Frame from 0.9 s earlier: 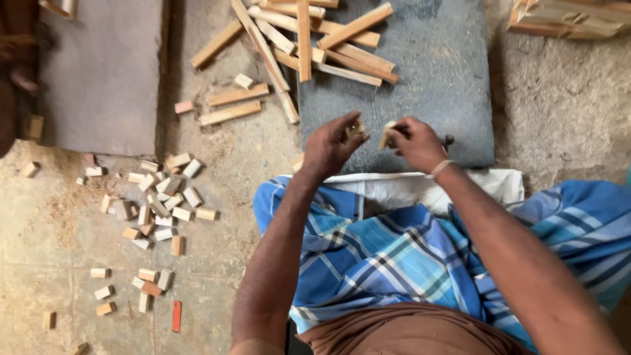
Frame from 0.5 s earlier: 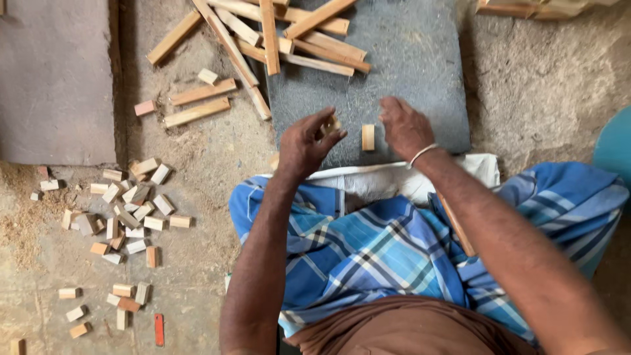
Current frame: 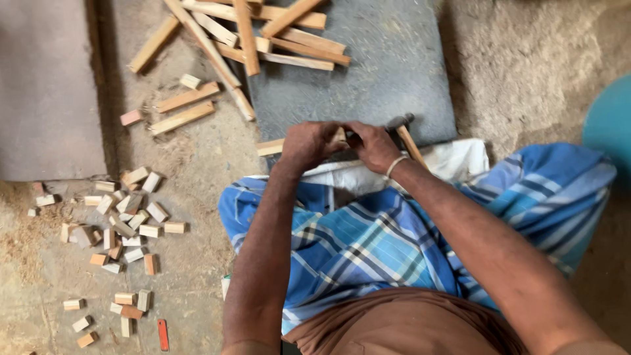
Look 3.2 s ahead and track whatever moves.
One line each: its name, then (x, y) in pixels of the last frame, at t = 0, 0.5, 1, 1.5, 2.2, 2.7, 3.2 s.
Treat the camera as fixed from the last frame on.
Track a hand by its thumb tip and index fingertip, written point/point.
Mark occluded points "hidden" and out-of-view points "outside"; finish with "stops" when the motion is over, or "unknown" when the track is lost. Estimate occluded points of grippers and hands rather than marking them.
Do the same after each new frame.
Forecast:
hammer with wooden handle: (414, 150) (420, 168) (495, 147) (448, 201) (209, 269) stops
wooden strip with end block: (292, 145) (291, 144) (294, 143) (297, 140) (323, 142) (335, 137) (303, 142)
long wooden stick: (246, 34) (246, 34) (246, 34) (246, 34) (246, 34) (254, 21) (334, 141)
left hand: (343, 147)/(338, 128) (341, 145)/(336, 130) (344, 142)/(339, 125) (344, 141)/(341, 125) (352, 149)/(354, 141) (354, 131)/(355, 132) (317, 100)/(325, 92)
right hand: (349, 140)/(341, 122) (419, 188)/(419, 172) (461, 185)/(467, 166) (435, 199)/(431, 194) (332, 116)/(338, 93) (278, 60)/(291, 51) (365, 175)/(367, 157)

